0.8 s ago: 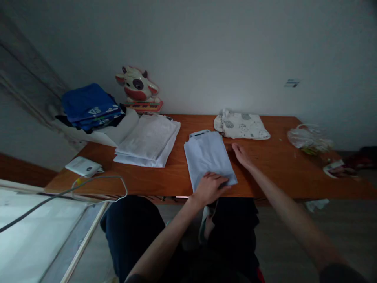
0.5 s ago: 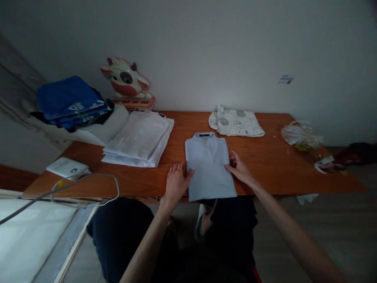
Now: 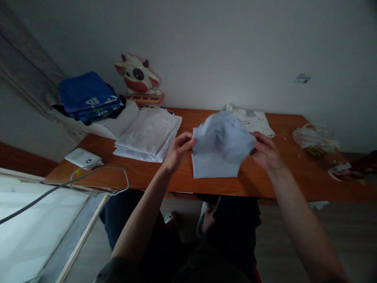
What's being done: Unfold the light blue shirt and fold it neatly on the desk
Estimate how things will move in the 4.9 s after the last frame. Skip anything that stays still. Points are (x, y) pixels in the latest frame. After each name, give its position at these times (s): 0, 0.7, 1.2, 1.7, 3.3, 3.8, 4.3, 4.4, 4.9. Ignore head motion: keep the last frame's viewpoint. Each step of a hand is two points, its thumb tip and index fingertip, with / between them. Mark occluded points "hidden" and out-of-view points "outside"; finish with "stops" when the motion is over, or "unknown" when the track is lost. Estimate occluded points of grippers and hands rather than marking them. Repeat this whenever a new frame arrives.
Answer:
light blue button-up shirt: (221, 146) (218, 185) (218, 175) (217, 176) (221, 173) (229, 162) (216, 168) (218, 171) (220, 177)
left hand: (193, 138)/(195, 144) (189, 183)/(188, 186) (212, 199)/(213, 188) (157, 160)/(158, 159) (233, 171)/(226, 155) (204, 142)/(209, 137) (183, 159)/(173, 149) (186, 154)/(176, 143) (190, 156)/(184, 142)
right hand: (253, 142)/(245, 142) (247, 184)/(249, 188) (226, 200)/(223, 188) (295, 166)/(298, 163) unknown

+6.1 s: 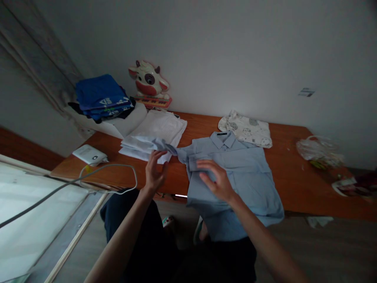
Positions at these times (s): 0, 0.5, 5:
left hand: (168, 163)/(167, 154) (164, 169)/(170, 170) (192, 217)/(191, 208)
right hand: (201, 173)/(197, 165) (173, 151)/(174, 149) (192, 165)/(193, 158)

